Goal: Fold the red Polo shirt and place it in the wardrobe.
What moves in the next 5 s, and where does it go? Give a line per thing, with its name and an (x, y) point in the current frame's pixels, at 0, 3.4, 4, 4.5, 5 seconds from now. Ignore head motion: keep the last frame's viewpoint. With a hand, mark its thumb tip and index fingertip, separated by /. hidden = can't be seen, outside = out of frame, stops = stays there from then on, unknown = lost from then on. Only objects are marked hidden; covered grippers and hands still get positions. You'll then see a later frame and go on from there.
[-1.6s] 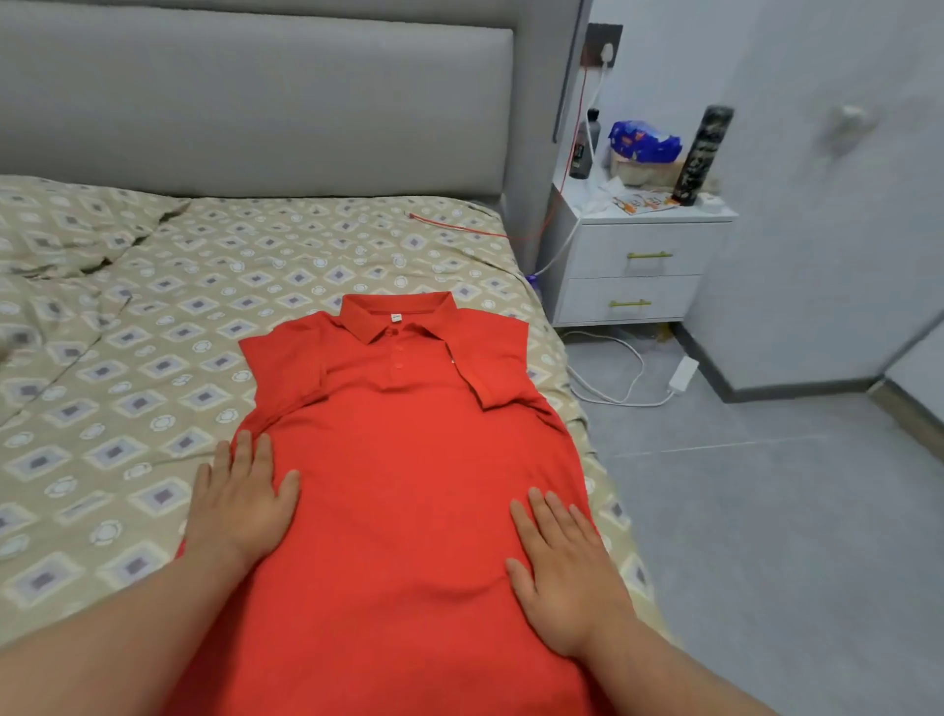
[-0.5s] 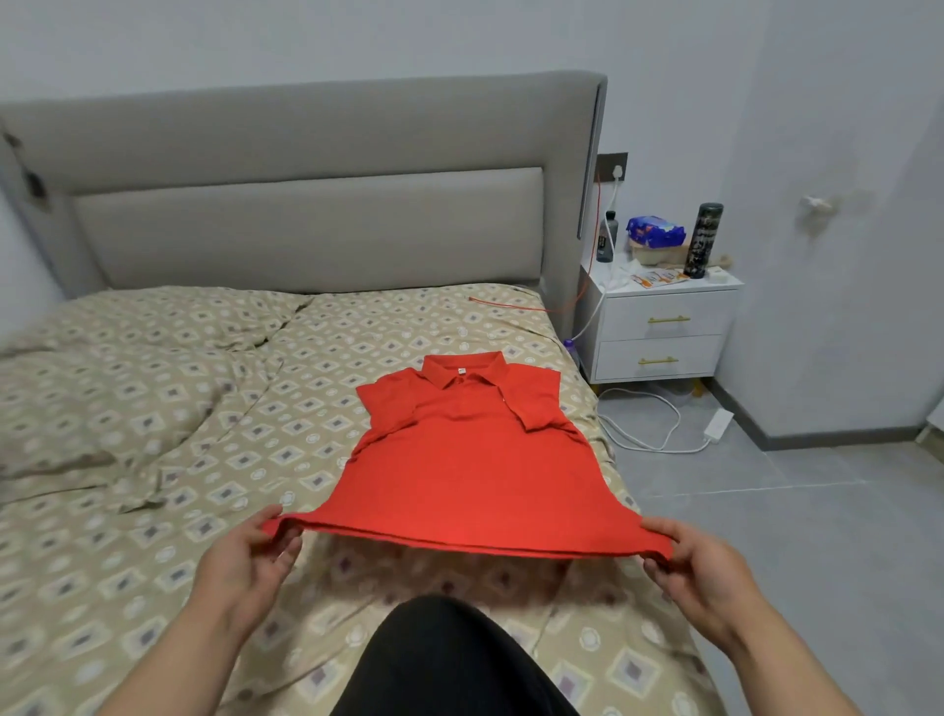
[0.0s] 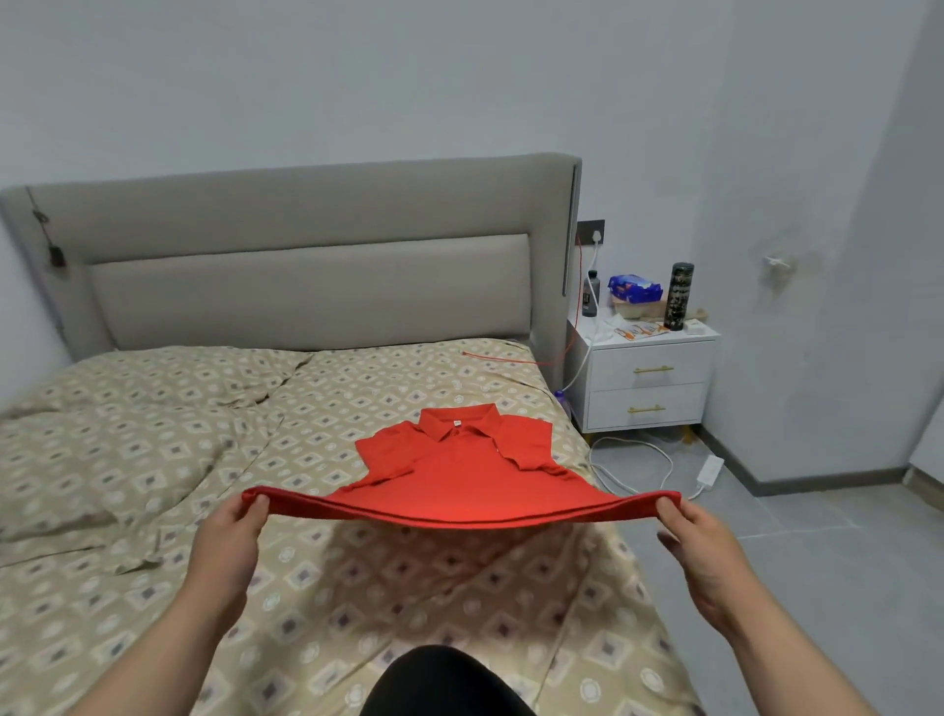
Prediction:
red polo shirt: (460, 480) hidden (452, 510) (460, 510) (465, 547)

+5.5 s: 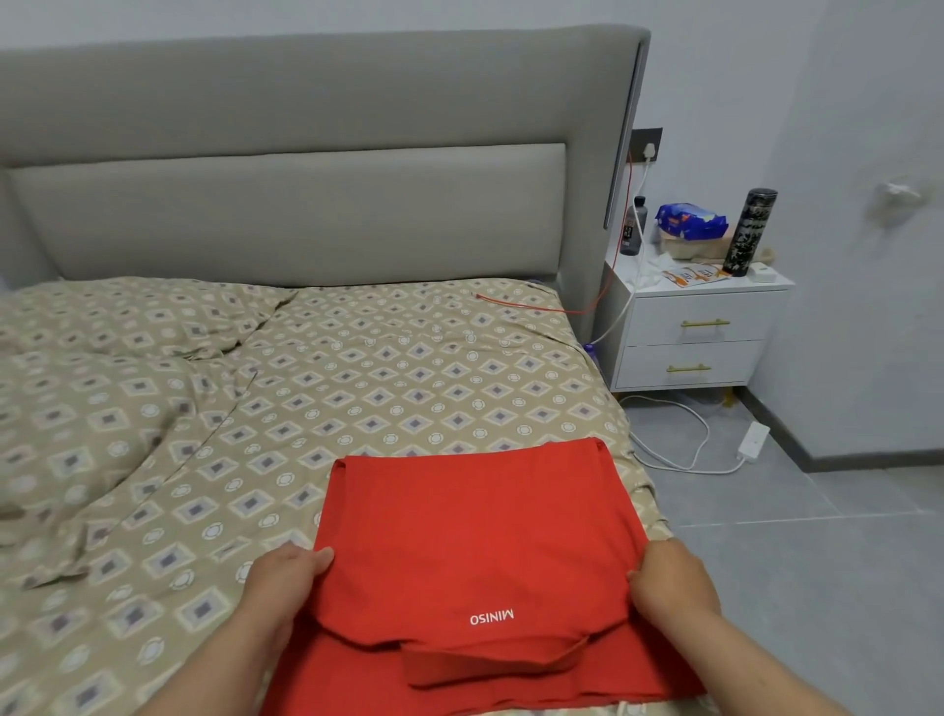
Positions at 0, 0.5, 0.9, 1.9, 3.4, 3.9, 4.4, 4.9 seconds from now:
red polo shirt: (479, 573) (480, 571) (478, 574) (481, 574) (462, 559) (448, 534) (400, 577) (383, 584)
left hand: (331, 557)/(324, 569) (341, 552)/(345, 557) (329, 572)/(337, 567) (432, 655)/(402, 648) (567, 535)/(564, 536) (523, 519)/(528, 513) (356, 529)/(353, 554) (324, 563)/(331, 549)
right hand: (635, 564)/(649, 554) (626, 544)/(619, 535) (620, 564)/(620, 554) (544, 656)/(576, 652) (605, 607)/(595, 580) (524, 613)/(506, 574) (423, 615)/(412, 597) (406, 653)/(411, 594)

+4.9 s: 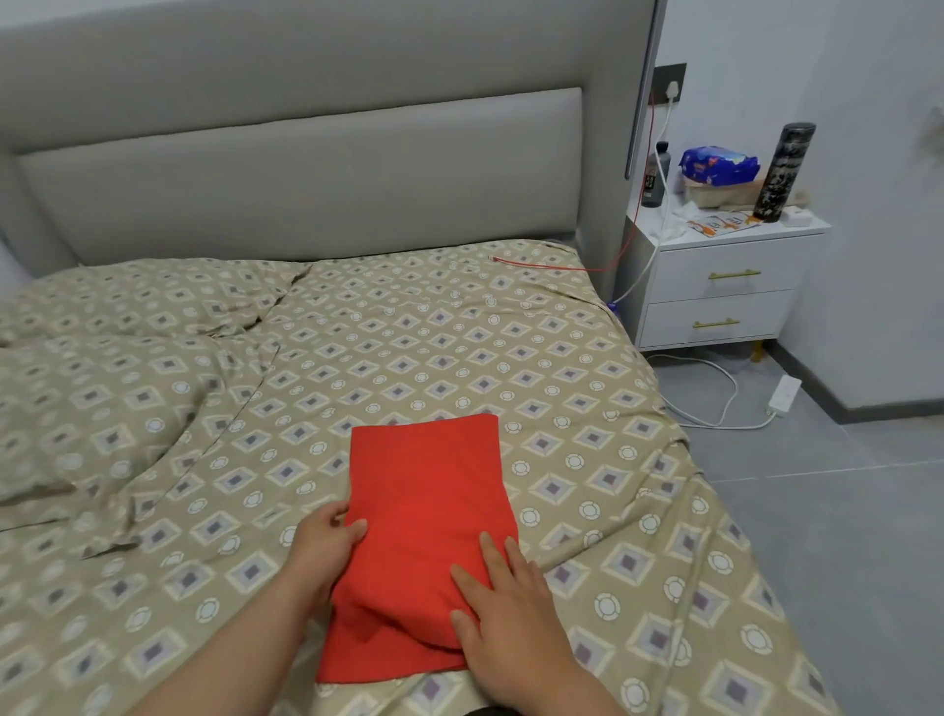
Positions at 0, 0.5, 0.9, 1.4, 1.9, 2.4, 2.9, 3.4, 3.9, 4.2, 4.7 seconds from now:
red polo shirt: (423, 543) (420, 545) (424, 545) (424, 545) (431, 566) (455, 609) (482, 640) (462, 570) (475, 559) (472, 548) (472, 548)
left hand: (363, 525)/(369, 512) (352, 591)/(346, 584) (415, 515)/(399, 464) (428, 504)/(404, 460) (377, 629)/(371, 615) (379, 690)/(376, 688) (372, 693)/(404, 650) (408, 560)/(402, 569) (388, 529)/(384, 550) (472, 591)/(460, 531) (457, 555)/(424, 504)
right hand: (451, 606)/(451, 552) (464, 591)/(455, 545) (437, 579)/(442, 531) (444, 564)/(457, 510) (492, 600)/(492, 589) (553, 652)/(559, 645) (607, 667)/(561, 624) (497, 544)/(524, 527) (539, 507)/(558, 528) (502, 574)/(511, 527) (508, 524)/(527, 485)

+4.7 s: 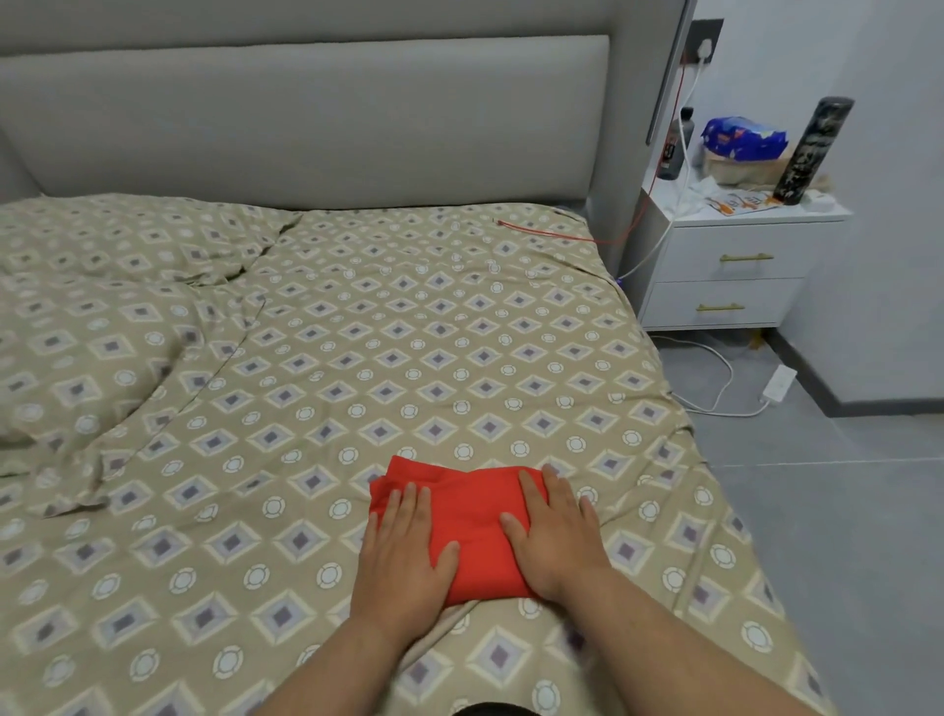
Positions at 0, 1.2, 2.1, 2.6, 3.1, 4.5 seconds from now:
red polo shirt: (472, 528) (790, 631) (788, 648) (935, 544) outside hidden
left hand: (451, 536)/(417, 479) (720, 642)/(671, 571) (734, 611)/(694, 566) (870, 485)/(847, 463) outside unknown
right hand: (505, 506)/(527, 465) (939, 616)/(850, 603) (904, 629)/(897, 581) outside outside unknown

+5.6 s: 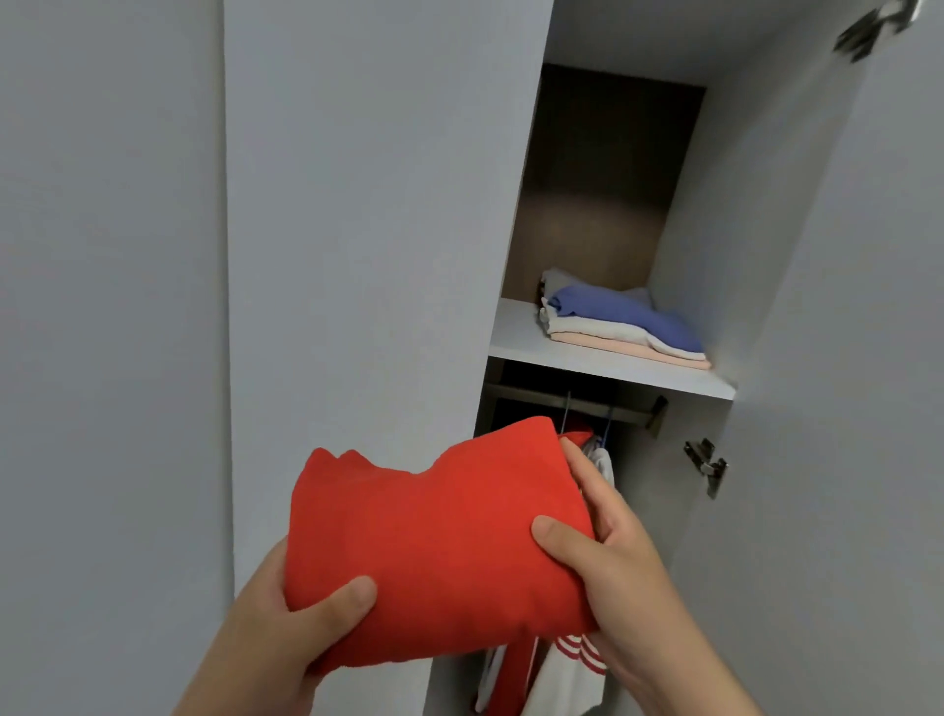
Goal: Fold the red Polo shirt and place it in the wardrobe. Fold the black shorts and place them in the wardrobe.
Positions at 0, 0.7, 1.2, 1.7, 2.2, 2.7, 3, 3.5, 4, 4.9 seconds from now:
red polo shirt: (443, 549) (605, 346) (623, 327) (617, 330) (633, 331) (633, 331) (633, 331) (633, 331) (633, 331) hidden
left hand: (383, 637)/(358, 523) (580, 371)/(551, 311) (592, 328)/(569, 276) (625, 331)/(606, 310) (627, 340)/(613, 310) (618, 343)/(609, 310) (599, 381)/(598, 333) (555, 495)/(571, 454) outside unknown
right hand: (532, 527)/(556, 440) (662, 368)/(685, 323) (682, 335)/(687, 325) (652, 328)/(664, 314) (666, 335)/(681, 319) (668, 372)/(687, 347) (658, 404)/(659, 378) (609, 510)/(613, 481) outside unknown

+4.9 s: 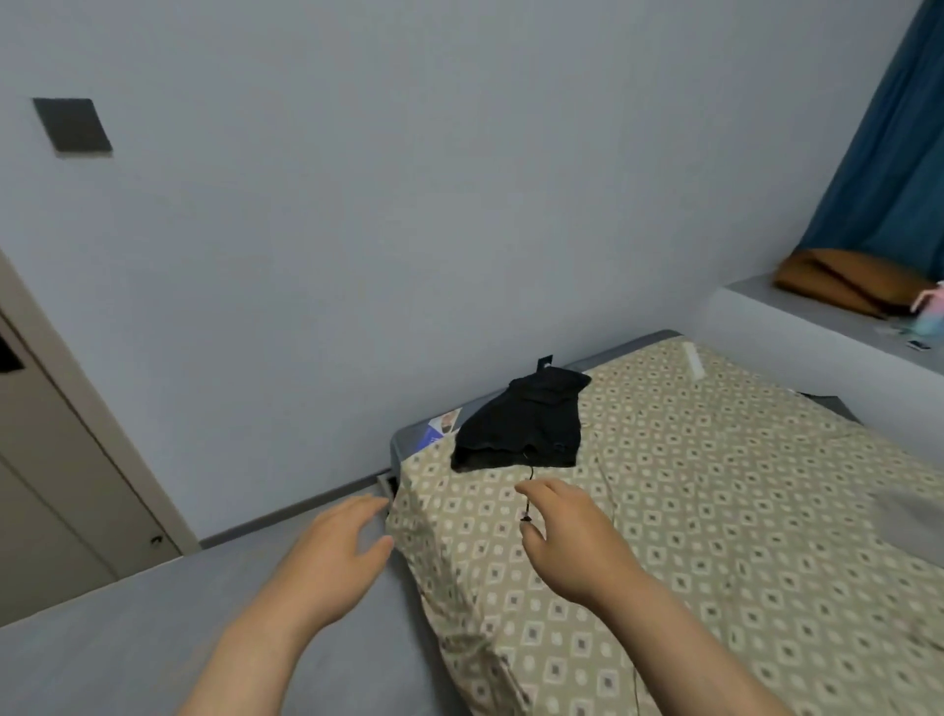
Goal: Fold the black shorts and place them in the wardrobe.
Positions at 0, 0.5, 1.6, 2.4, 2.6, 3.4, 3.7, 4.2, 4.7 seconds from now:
black shorts: (527, 424) (527, 424) (527, 424) (525, 427) (534, 435) (545, 533) (546, 551) (551, 547) (557, 546)
left hand: (388, 537)/(387, 497) (400, 438)/(403, 424) (471, 463)/(456, 447) (475, 469)/(473, 474) (496, 497)/(496, 504) (499, 634)/(507, 623) (513, 665)/(524, 662) (543, 659)/(538, 649) (534, 655)/(541, 647)
right hand: (522, 516)/(513, 475) (512, 423)/(510, 407) (545, 449)/(534, 443) (558, 465)/(554, 459) (565, 476)/(557, 472) (620, 557)/(604, 553) (623, 565)/(621, 571) (589, 636)/(587, 622) (603, 613)/(589, 615)

